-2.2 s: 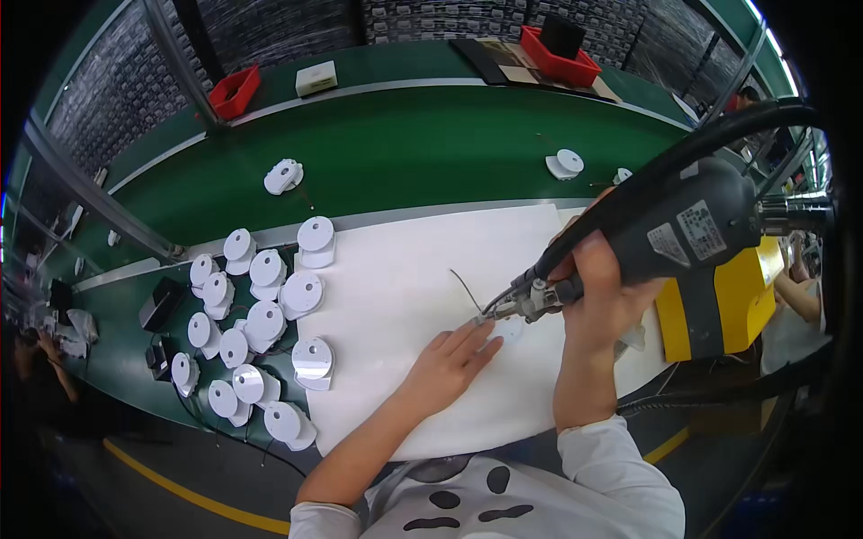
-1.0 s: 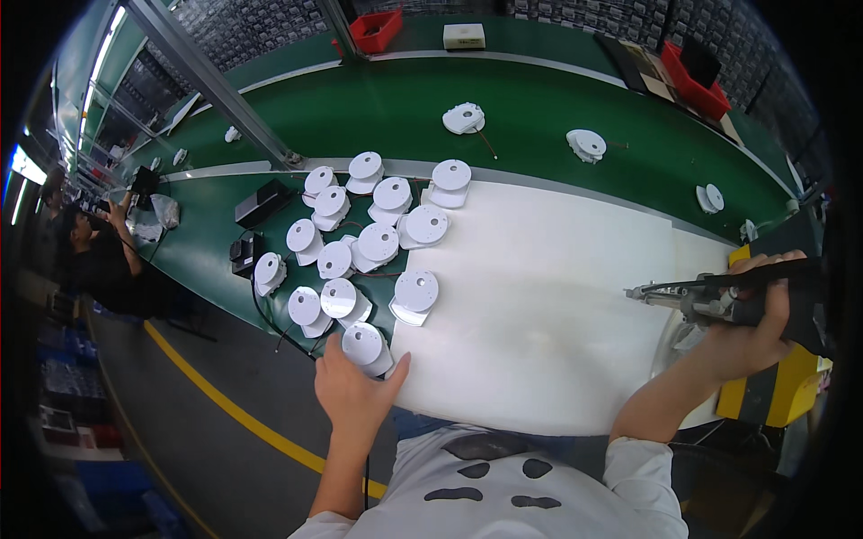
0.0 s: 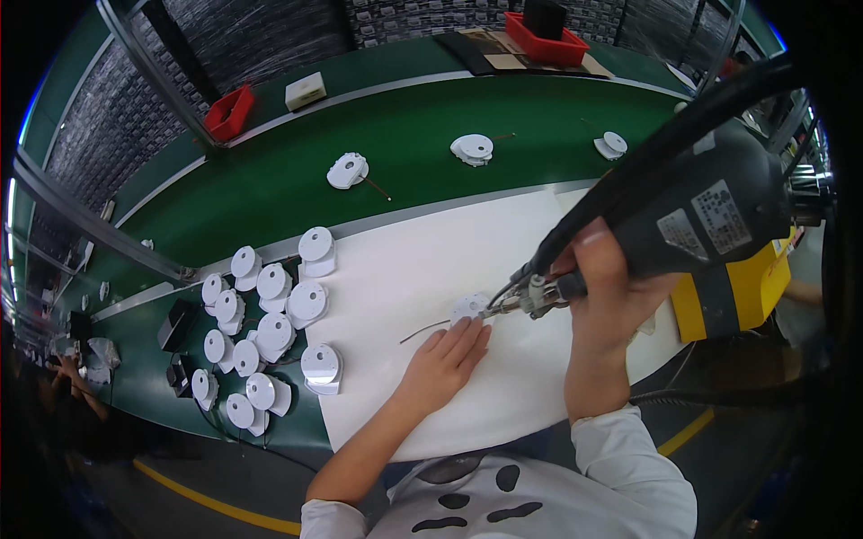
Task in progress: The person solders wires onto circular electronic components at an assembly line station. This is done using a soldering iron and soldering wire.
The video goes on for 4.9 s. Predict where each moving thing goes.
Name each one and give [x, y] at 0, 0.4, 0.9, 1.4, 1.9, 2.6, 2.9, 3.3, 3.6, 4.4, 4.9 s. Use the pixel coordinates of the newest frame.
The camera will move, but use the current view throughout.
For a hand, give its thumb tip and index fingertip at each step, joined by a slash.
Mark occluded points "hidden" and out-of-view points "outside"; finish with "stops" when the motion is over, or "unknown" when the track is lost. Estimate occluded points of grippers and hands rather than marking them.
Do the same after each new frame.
black electric driver tool with hose: [654, 229] [624, 232] [612, 223] [677, 250] [627, 239] [711, 253] [714, 242] [707, 241] [674, 224] [616, 224] [602, 224]
white round component with wire: [471, 311] [467, 308] [464, 306] [490, 320] [489, 320] [416, 214] [423, 143] stops
white round component with wire: [348, 170] [348, 170] [348, 170] [348, 170] [348, 170] [348, 170] [451, 146] [471, 221] [460, 307] stops
left hand: [484, 354]/[484, 324] [482, 349]/[484, 330] [484, 349]/[486, 327] [488, 363]/[501, 347] [484, 360]/[500, 341] [445, 266]/[439, 235] [448, 171]/[442, 152] [437, 227]/[437, 230] [429, 339]/[417, 319] [480, 342]/[478, 319] [478, 345]/[478, 322]
right hand: [570, 224]/[607, 186] [544, 228]/[576, 187] [535, 226]/[562, 178] [637, 216]/[647, 185] [547, 226]/[576, 188] [691, 222]/[698, 186] [684, 210]/[689, 184] [673, 208]/[686, 183] [620, 204]/[650, 167] [530, 226]/[560, 185] [529, 226]/[554, 189]

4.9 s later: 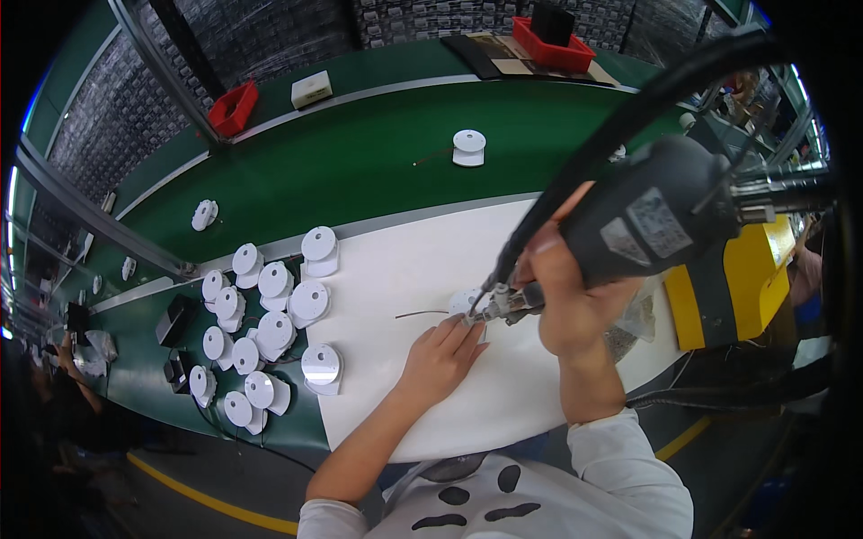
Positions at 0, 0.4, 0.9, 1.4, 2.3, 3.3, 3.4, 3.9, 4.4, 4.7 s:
black electric driver tool with hose: [614, 236] [669, 262] [636, 242] [610, 233] [673, 260] [636, 243] [634, 239] [672, 246] [643, 252] [636, 249]
white round component with wire: [468, 307] [500, 328] [498, 329] [494, 326] [571, 154] stops
white round component with wire: [321, 368] [321, 368] [321, 368] [321, 368] [321, 368] [468, 308] [467, 308] [490, 325] [494, 331] [491, 332]
left hand: [480, 349]/[480, 326] [488, 358]/[500, 340] [490, 358]/[501, 339] [488, 359]/[499, 341] [342, 396]/[334, 376] [483, 347]/[482, 326] [484, 347]/[482, 327] [489, 360]/[491, 340] [491, 362]/[496, 342] [493, 362]/[499, 342]
right hand: [541, 236]/[567, 199] [623, 232]/[642, 199] [565, 236]/[599, 180] [535, 232]/[559, 210] [640, 232]/[654, 191] [561, 237]/[597, 184] [556, 232]/[593, 186] [614, 226]/[631, 191] [565, 238]/[594, 203] [551, 241]/[589, 206]

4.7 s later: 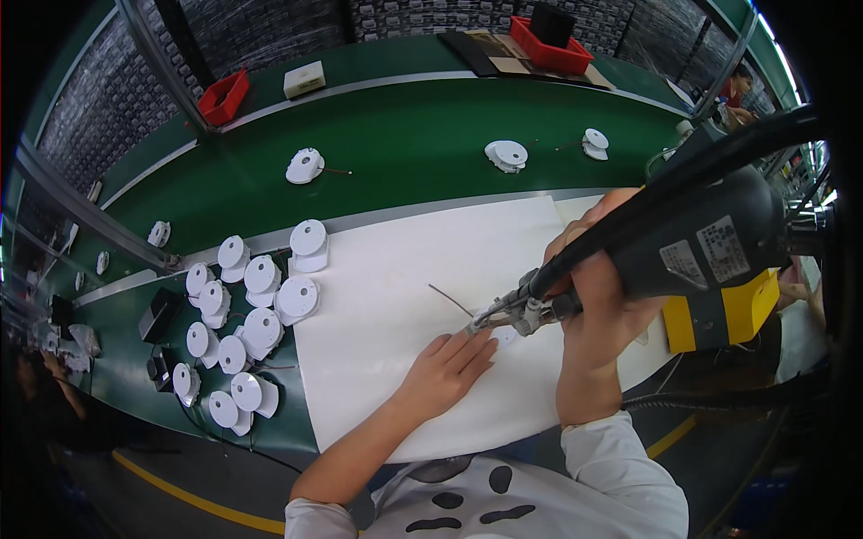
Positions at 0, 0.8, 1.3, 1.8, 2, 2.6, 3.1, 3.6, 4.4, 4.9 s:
black electric driver tool with hose: [651, 253] [729, 278] [725, 274] [705, 256] [687, 253] [650, 240] [628, 236] [697, 265] [642, 239] [693, 268]
white round component with wire: [496, 334] [461, 184] [607, 135] stops
white round component with wire: [305, 166] [305, 166] [378, 159] [498, 343] [492, 327] [482, 311] [483, 310] [511, 323] [502, 326] [467, 273]
left hand: [488, 363]/[495, 343] [431, 225]/[427, 182] [351, 171]/[349, 171] [449, 372]/[452, 355] [471, 363]/[477, 340] [480, 353]/[484, 331] [481, 354]/[483, 332] [481, 358]/[490, 339] [480, 357]/[491, 339] [466, 322]/[464, 281]
right hand: [565, 242]/[605, 208] [716, 242]/[721, 211] [702, 243]/[707, 217] [668, 232]/[686, 190] [638, 238]/[654, 194] [565, 236]/[603, 197] [553, 234]/[576, 206] [663, 222]/[663, 192] [573, 231]/[602, 187] [676, 239]/[681, 197]

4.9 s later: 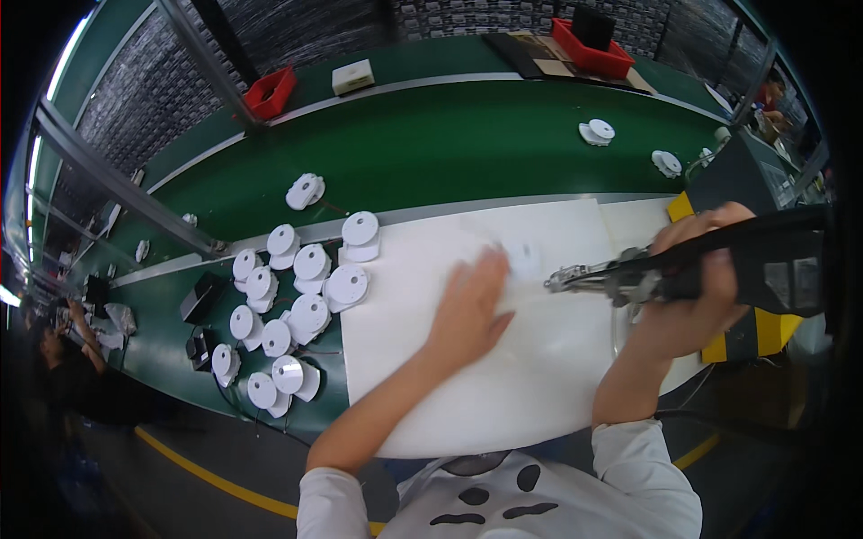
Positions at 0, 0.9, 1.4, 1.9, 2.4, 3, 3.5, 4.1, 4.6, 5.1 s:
black electric driver tool with hose: [721, 267] [721, 257] [691, 239] [661, 234] [701, 257] [672, 239] [750, 293] [746, 273] [707, 261] [683, 241]
white round component with wire: [519, 259] [520, 137] stops
white round component with wire: [360, 234] [521, 299] [526, 300] [523, 298] [553, 321] [544, 322] [542, 220] [556, 153] stops
white round component with wire: [305, 191] [305, 191] [305, 191] [305, 191] [305, 191] [305, 191] [305, 191] [502, 238] [535, 321] [539, 303]
left hand: [507, 317]/[508, 276] [501, 337]/[505, 309] [519, 343]/[520, 321] [518, 343]/[521, 319] [524, 359]/[538, 335] [523, 359]/[535, 336] [519, 270]/[518, 226] [461, 241]/[459, 242] [508, 362]/[514, 341] [517, 354]/[520, 333]
right hand: [706, 238]/[711, 199] [664, 234]/[686, 202] [624, 233]/[653, 197] [607, 226]/[630, 197] [655, 230]/[666, 198] [611, 232]/[629, 199] [757, 269]/[757, 225] [727, 237]/[730, 208] [657, 252]/[676, 208] [608, 239]/[640, 201]

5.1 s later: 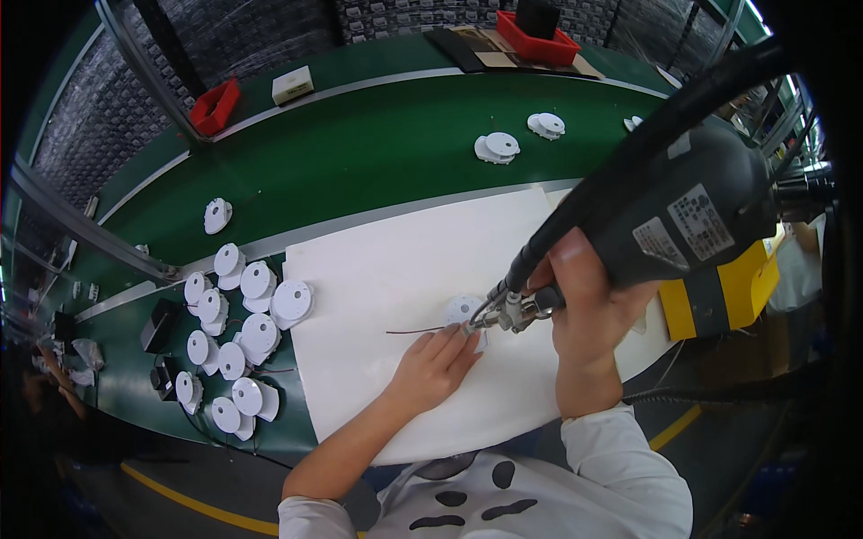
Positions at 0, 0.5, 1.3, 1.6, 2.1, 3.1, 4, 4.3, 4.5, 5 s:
black electric driver tool with hose: [634, 229] [675, 246] [624, 246] [614, 238] [697, 256] [664, 233] [607, 226] [690, 260] [669, 250] [635, 246]
white round component with wire: [467, 315] [482, 326] [470, 327] [469, 327] [428, 214] [472, 152] stops
white round component with wire: [217, 214] [217, 214] [217, 214] [217, 214] [217, 214] [486, 309] [458, 292] [475, 315] [471, 313] [463, 314]
left hand: [473, 355]/[473, 334] [475, 358]/[480, 339] [472, 358]/[477, 336] [472, 357]/[478, 335] [409, 259]/[394, 217] [447, 347]/[445, 316] [468, 346]/[473, 326] [470, 358]/[483, 344] [471, 358]/[486, 342] [478, 355]/[489, 338]
right hand: [546, 235]/[581, 190] [624, 221]/[635, 183] [553, 240]/[578, 193] [539, 229]/[561, 187] [682, 222]/[683, 182] [613, 222]/[648, 169] [527, 240]/[562, 190] [652, 230]/[652, 188] [634, 221]/[639, 184] [574, 228]/[584, 188]

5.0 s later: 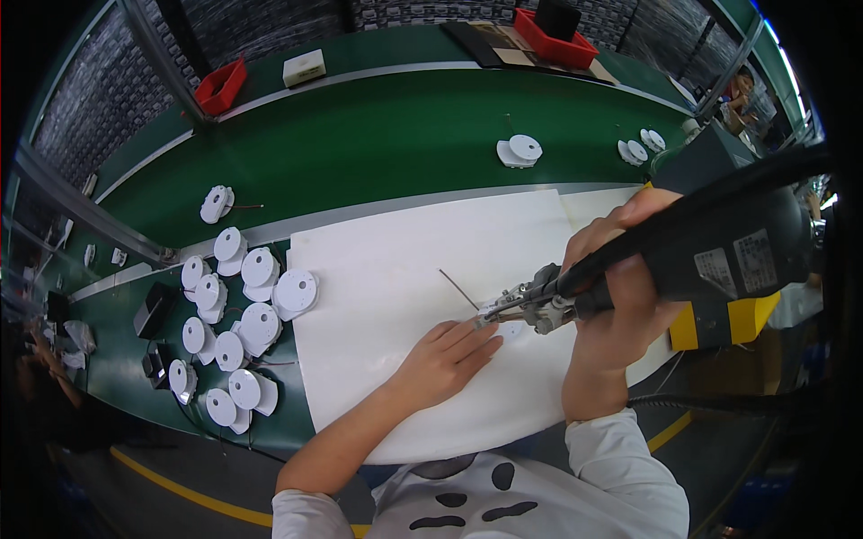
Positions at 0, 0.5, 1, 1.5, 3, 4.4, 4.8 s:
black electric driver tool with hose: [672, 263] [652, 255] [718, 287] [722, 275] [667, 240] [660, 238] [662, 247]
white round component with wire: [504, 323] [498, 326] [424, 193] [427, 120] stops
white round component with wire: [217, 203] [217, 203] [217, 203] [283, 175] [508, 314] [520, 323] [518, 326]
left hand: [485, 356]/[499, 339] [477, 360]/[492, 340] [414, 242]/[397, 200] [280, 192]/[274, 180] [476, 356]/[490, 323] [491, 356]/[502, 336] [492, 358]/[502, 336]
right hand: [616, 240]/[624, 199] [590, 233]/[605, 197] [723, 254]/[728, 209] [700, 239]/[704, 215] [585, 238]/[615, 200] [602, 232]/[632, 187] [592, 236]/[623, 195]

